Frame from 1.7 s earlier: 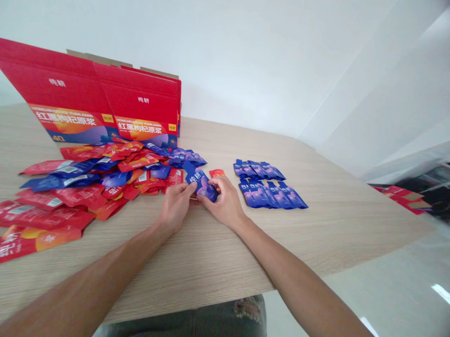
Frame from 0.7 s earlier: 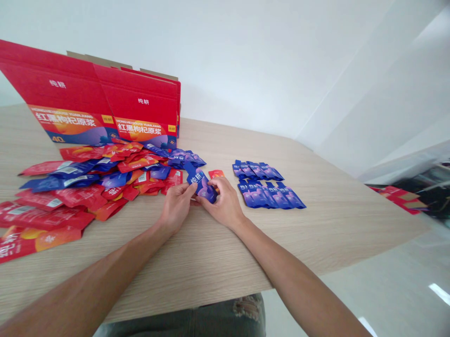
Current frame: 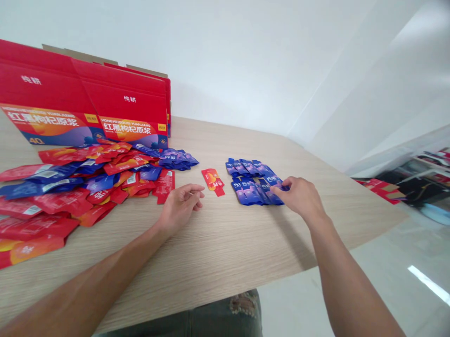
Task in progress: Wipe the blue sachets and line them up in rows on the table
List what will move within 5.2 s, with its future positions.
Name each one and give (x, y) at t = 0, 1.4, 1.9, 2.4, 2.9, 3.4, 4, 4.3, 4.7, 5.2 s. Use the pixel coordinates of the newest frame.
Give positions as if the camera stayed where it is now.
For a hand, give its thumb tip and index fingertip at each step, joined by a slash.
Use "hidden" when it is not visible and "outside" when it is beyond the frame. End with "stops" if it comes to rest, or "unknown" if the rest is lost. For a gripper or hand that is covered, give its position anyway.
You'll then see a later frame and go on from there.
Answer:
blue sachet: (188, 159) (188, 159) (180, 161) (188, 160) (172, 178) (186, 178) (188, 179) (248, 182) (280, 189) (277, 189)
blue sachet: hidden hidden hidden hidden (180, 194) (171, 188) (173, 189) (183, 194) (187, 195) (188, 196)
left hand: (202, 193)/(205, 190) (203, 199)/(208, 195) (200, 201)/(210, 198) (186, 183)/(181, 175) (186, 177)/(179, 174) (180, 176)/(177, 175) (177, 175)/(180, 175) (191, 184)/(189, 181) (198, 187)/(195, 182) (201, 189)/(196, 183)
right hand: (273, 186)/(281, 188) (195, 164)/(201, 158) (175, 164)/(186, 158) (185, 166)/(196, 159) (177, 188)/(180, 174) (193, 177)/(196, 173) (185, 190)/(192, 183) (243, 182)/(251, 180) (278, 191)/(286, 192) (273, 189)/(280, 192)

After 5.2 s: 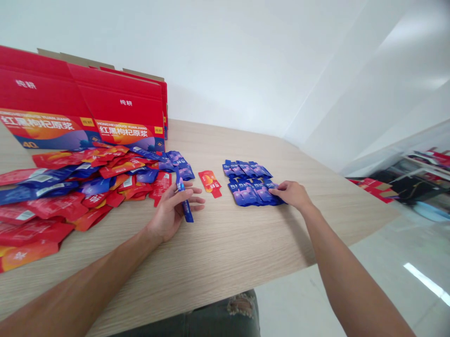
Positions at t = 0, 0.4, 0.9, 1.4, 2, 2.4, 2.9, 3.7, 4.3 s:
blue sachet: (185, 198) (187, 194) (190, 198) (227, 219) (255, 230) (254, 228) hidden hidden (259, 233)
blue sachet: hidden (182, 170) (182, 170) (182, 170) (182, 170) (182, 170) (182, 170) (184, 171) (279, 208)
left hand: (197, 191)/(193, 185) (201, 189)/(193, 188) (194, 186)/(192, 195) (211, 203)/(213, 203) (214, 209)/(213, 204) (214, 211)/(214, 206) (215, 212)/(215, 207) (213, 219)/(214, 216) (215, 218)/(215, 215)
right hand: (270, 190)/(276, 193) (274, 182)/(277, 185) (182, 215)/(193, 191) (225, 229)/(229, 218) (251, 234)/(259, 232) (248, 230)/(260, 231) (216, 208)/(220, 199) (188, 178)/(194, 171) (276, 217)/(284, 213)

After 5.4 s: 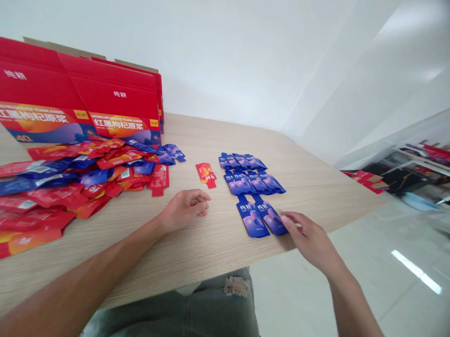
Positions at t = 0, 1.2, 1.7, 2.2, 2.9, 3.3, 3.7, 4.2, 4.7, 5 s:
blue sachet: (174, 152) (174, 152) (174, 152) (172, 153) (183, 173) (177, 184) (188, 182) (293, 213) (286, 216) (285, 215)
left hand: (210, 206)/(210, 203) (209, 205)/(209, 203) (210, 207)/(211, 205) (205, 209)/(208, 208) (194, 180)/(179, 159) (168, 166)/(181, 165) (183, 166)/(199, 174) (207, 197)/(207, 185) stops
right hand: (282, 217)/(278, 216) (276, 232)/(274, 220) (221, 188)/(218, 181) (181, 161)/(182, 162) (185, 153)/(187, 153) (178, 190)/(184, 187) (189, 196)/(193, 187) (292, 218)/(297, 217) (287, 213)/(287, 215) (287, 213)/(287, 214)

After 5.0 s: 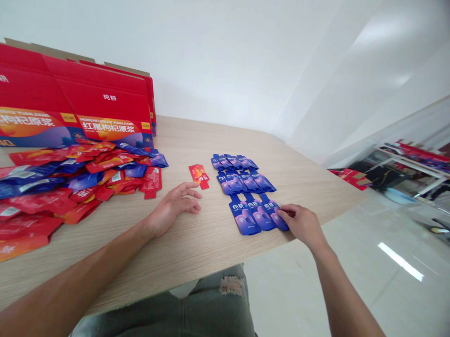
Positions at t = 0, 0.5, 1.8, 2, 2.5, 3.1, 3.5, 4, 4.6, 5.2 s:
blue sachet: (159, 160) (159, 160) (159, 160) (159, 160) (154, 158) (177, 156) (166, 175) (176, 171) (185, 187) (197, 198)
right hand: (277, 210)/(277, 212) (281, 203)/(281, 209) (277, 194)/(277, 196) (243, 178)/(243, 178) (152, 162)/(162, 154) (183, 161)/(181, 161) (177, 174)/(176, 168) (185, 179)/(180, 181) (187, 200)/(189, 189) (200, 211)/(201, 200)

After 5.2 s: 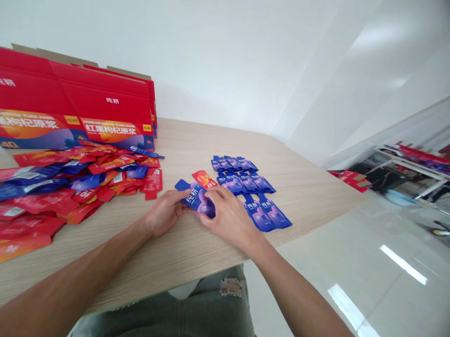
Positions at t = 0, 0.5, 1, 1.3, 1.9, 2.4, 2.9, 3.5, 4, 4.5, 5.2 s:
blue sachet: (198, 198) (291, 199) (283, 209) (284, 210) (289, 213) stops
blue sachet: (148, 154) (148, 154) (148, 154) (148, 154) (148, 154) (145, 154) (152, 151) (175, 172) (177, 171) (193, 182) (253, 197)
left hand: (195, 190)/(196, 198) (201, 199)/(205, 197) (201, 200)/(205, 197) (201, 201)/(205, 198) (203, 205)/(203, 204) (197, 220)/(204, 218) (199, 216)/(201, 213) (183, 176)/(182, 181) (191, 187)/(191, 188) (208, 207)/(209, 192) (200, 203)/(198, 180)
right hand: (200, 211)/(201, 201) (287, 204)/(294, 206) (284, 209)/(287, 212) (285, 210)/(285, 212) (194, 183)/(192, 181) (157, 162)/(151, 154) (169, 154)/(168, 155) (193, 152)/(186, 158) (177, 184)/(187, 177) (186, 196)/(198, 189) (251, 202)/(262, 204)

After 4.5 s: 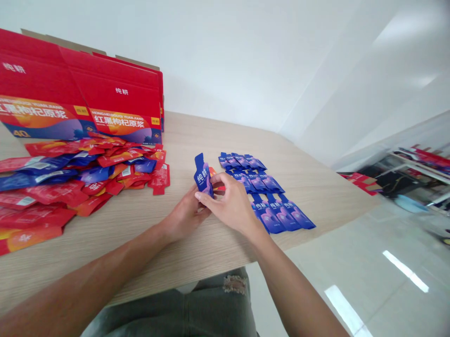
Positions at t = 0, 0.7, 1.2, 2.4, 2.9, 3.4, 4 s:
blue sachet: (204, 179) (264, 198) (260, 209) hidden hidden hidden hidden
blue sachet: (145, 166) (145, 166) (145, 166) (145, 166) (141, 165) (158, 168) (195, 178)
left hand: (218, 206)/(219, 190) (209, 201)/(207, 177) (208, 201)/(206, 178) (209, 203)/(212, 191) (208, 203)/(218, 187) (200, 193)/(199, 186) (196, 178)/(196, 182)
right hand: (196, 194)/(208, 187) (261, 202)/(272, 205) (255, 210)/(264, 212) (174, 180)/(175, 179) (140, 170)/(144, 168) (168, 174)/(165, 158) (195, 190)/(198, 181)

